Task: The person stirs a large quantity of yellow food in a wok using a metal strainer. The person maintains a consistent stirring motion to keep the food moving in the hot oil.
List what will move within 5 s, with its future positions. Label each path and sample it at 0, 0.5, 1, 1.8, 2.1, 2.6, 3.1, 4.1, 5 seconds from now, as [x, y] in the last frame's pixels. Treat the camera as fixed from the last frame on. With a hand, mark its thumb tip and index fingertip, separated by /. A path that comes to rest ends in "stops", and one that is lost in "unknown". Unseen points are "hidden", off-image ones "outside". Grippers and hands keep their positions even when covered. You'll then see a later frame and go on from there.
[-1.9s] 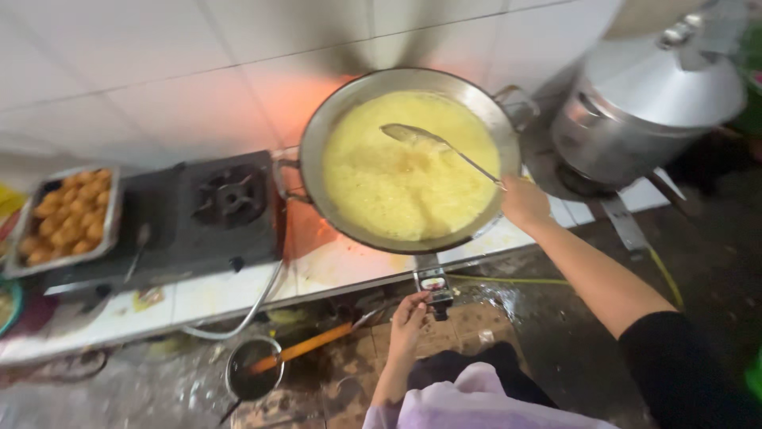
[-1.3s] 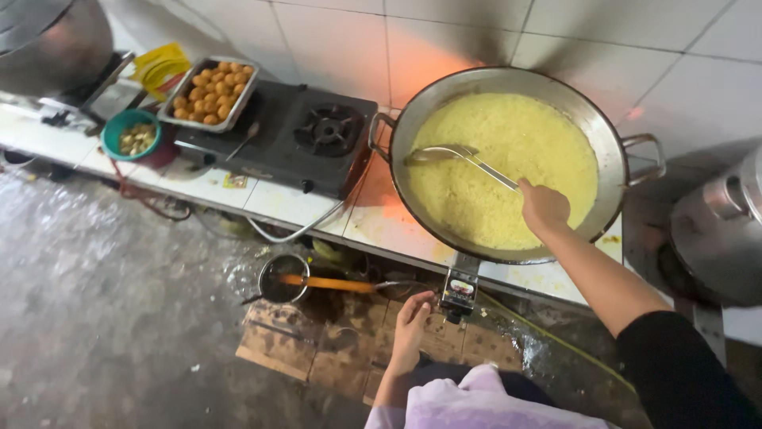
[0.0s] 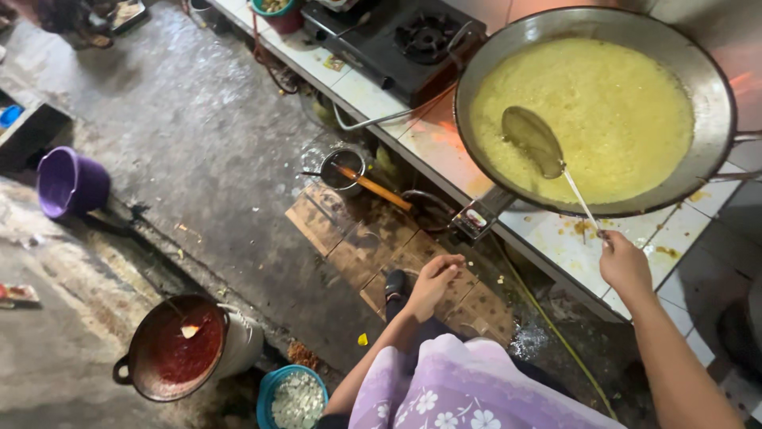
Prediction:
long-handled metal mesh strainer: [560, 167] [562, 160] [593, 163] [617, 153] [597, 159] [586, 155] [575, 164] [599, 155] [579, 156]
left hand: [455, 267]/[462, 260] [447, 274]/[454, 267] [446, 270]/[453, 261] [454, 267]/[460, 260] [468, 268]/[476, 260] [478, 261]/[486, 255] [467, 266]/[474, 258] [453, 266]/[461, 258] [457, 263]/[463, 254]
right hand: [605, 243]/[604, 234] [625, 234]/[618, 220] [651, 235]/[646, 224] [639, 229]/[636, 218] [616, 236]/[612, 227] [633, 242]/[628, 241] [622, 242]/[620, 235] [619, 234]/[619, 228] [618, 238]/[615, 224]

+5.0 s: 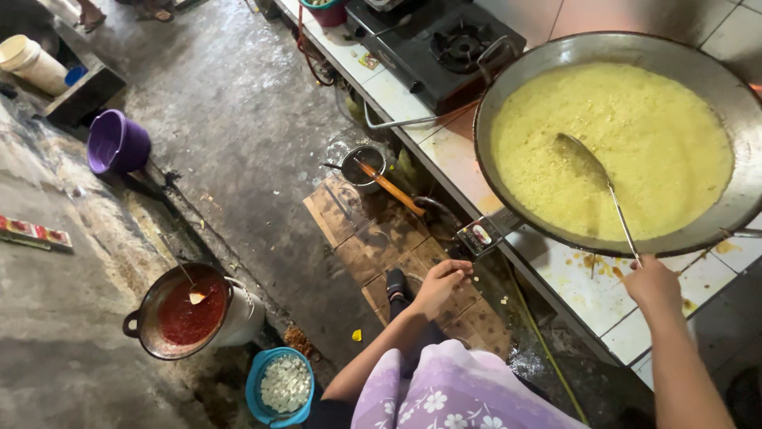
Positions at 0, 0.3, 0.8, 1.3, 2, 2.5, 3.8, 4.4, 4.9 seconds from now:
long-handled metal mesh strainer: [607, 182] [646, 192] [623, 194] [635, 172] [631, 191] [575, 190] [696, 238] [604, 202] [638, 211]
left hand: [461, 272]/[469, 264] [470, 268]/[480, 262] [478, 263]/[489, 258] [471, 262]/[480, 257] [483, 272]/[493, 267] [502, 269]/[514, 266] [474, 241]/[484, 246] [485, 256]/[494, 264] [500, 258]/[510, 265]
right hand: [636, 273]/[635, 258] [682, 285]/[677, 286] [650, 285]/[644, 286] [656, 254]/[650, 259] [643, 278]/[639, 279] [596, 278]/[591, 282] [605, 303]/[605, 302] [556, 267]/[552, 265] [600, 300]/[618, 289]

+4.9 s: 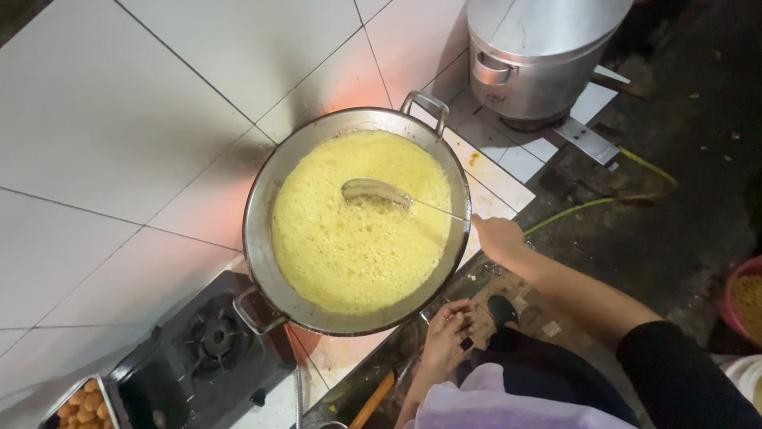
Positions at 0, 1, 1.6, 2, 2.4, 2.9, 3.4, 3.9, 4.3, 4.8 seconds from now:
long-handled metal mesh strainer: [407, 200] [403, 134] [339, 154] [316, 187] [320, 229] [372, 231] [427, 214] [434, 250] [423, 254] [401, 249]
left hand: [460, 315]/[465, 305] [457, 291]/[462, 282] [447, 299]/[448, 289] [445, 304]/[445, 292] [447, 301]/[449, 289] [452, 305]/[453, 292] [450, 320]/[456, 308] [444, 331]/[448, 320] [434, 323]/[435, 311] [455, 323]/[450, 310]
right hand: [488, 231]/[474, 217] [456, 172]/[458, 170] [398, 175]/[399, 175] [371, 190]/[369, 190] [388, 221]/[387, 220] [459, 227]/[442, 221] [529, 222]/[523, 218] [528, 255]/[523, 250] [496, 271]/[496, 257] [468, 240]/[457, 234]

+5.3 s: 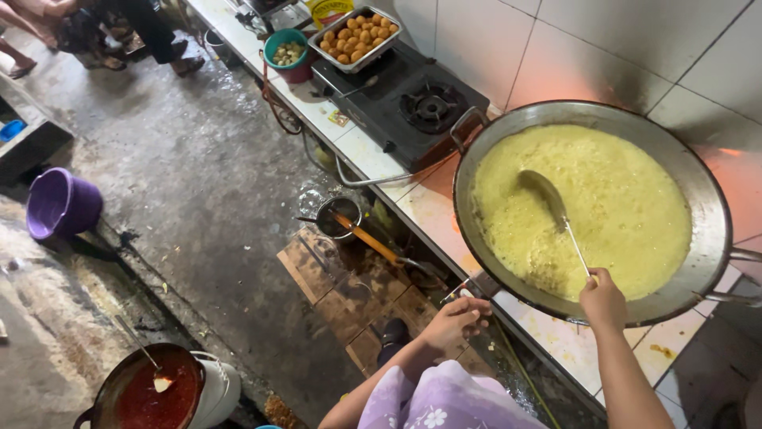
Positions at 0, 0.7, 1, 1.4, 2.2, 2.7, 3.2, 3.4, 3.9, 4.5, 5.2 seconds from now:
long-handled metal mesh strainer: [563, 219] [634, 233] [700, 249] [681, 261] [611, 274] [555, 287] [550, 275] [557, 260] [533, 212] [537, 179] [582, 144]
left hand: [476, 313]/[486, 308] [459, 285]/[471, 281] [468, 286]/[479, 284] [466, 291]/[478, 290] [486, 303]/[498, 307] [471, 300]/[482, 308] [452, 295]/[464, 304] [451, 295]/[463, 304] [450, 294]/[463, 302] [459, 284]/[470, 290] [484, 284]/[497, 287]
right hand: [590, 278]/[590, 270] [637, 298]/[643, 292] [685, 315]/[691, 308] [650, 315]/[665, 299] [590, 331]/[587, 319] [535, 329]/[534, 318] [522, 334]/[530, 328] [531, 321]/[545, 313] [513, 284]/[529, 267] [536, 242]/[543, 227] [590, 204]/[593, 191]

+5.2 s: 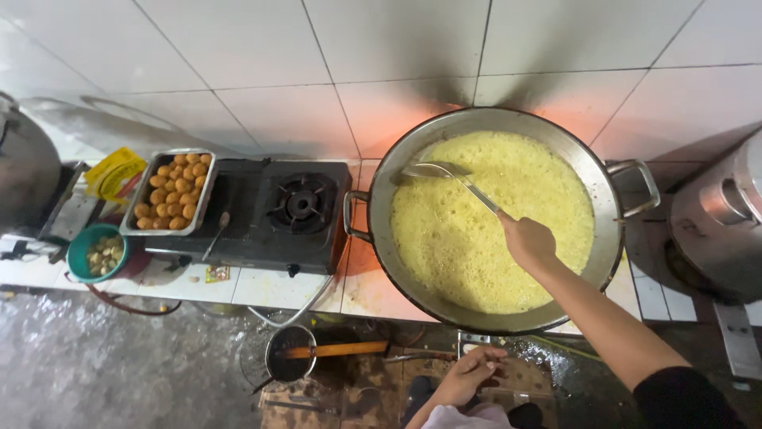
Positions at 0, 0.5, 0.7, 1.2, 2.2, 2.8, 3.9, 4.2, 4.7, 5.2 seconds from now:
long-handled metal mesh strainer: [460, 180] [475, 206] [491, 219] [534, 257] [574, 297] [542, 251] [559, 237] [563, 200] [542, 237] [564, 260]
left hand: [493, 364]/[504, 355] [510, 358]/[519, 346] [516, 357]/[524, 345] [536, 366]/[544, 360] [583, 406]/[594, 398] [621, 366]/[625, 354] [637, 354]/[634, 340] [633, 363]/[631, 347] [603, 376]/[599, 358] [643, 372]/[638, 352]
right hand: [508, 226]/[498, 211] [533, 248]/[522, 230] [552, 265]/[542, 246] [613, 322]/[600, 296] [636, 375]/[629, 349] [607, 289]/[597, 272] [643, 261]/[637, 252] [642, 238]/[639, 235] [605, 271]/[605, 272] [656, 292]/[655, 291]

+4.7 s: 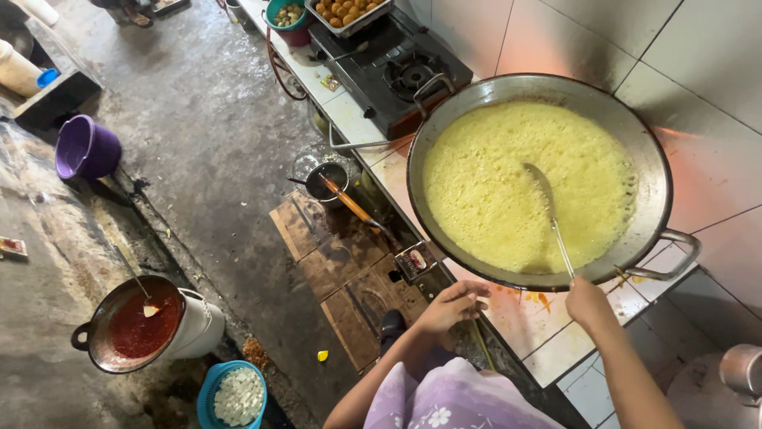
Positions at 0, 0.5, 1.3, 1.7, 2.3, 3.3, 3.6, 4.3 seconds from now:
long-handled metal mesh strainer: [552, 217] [546, 237] [607, 240] [561, 246] [531, 242] [601, 222] [636, 208] [621, 207]
left hand: [474, 297]/[485, 289] [495, 296]/[509, 291] [468, 282]/[481, 278] [468, 290]/[479, 290] [461, 294]/[473, 294] [456, 300]/[468, 298] [446, 292]/[458, 290] [442, 296]/[452, 290]
right hand: [573, 282]/[574, 288] [589, 318]/[592, 323] [601, 297]/[607, 297] [563, 295]/[552, 301] [538, 307]/[528, 314] [588, 321]/[587, 321] [623, 294]/[622, 292] [613, 254]/[612, 260]

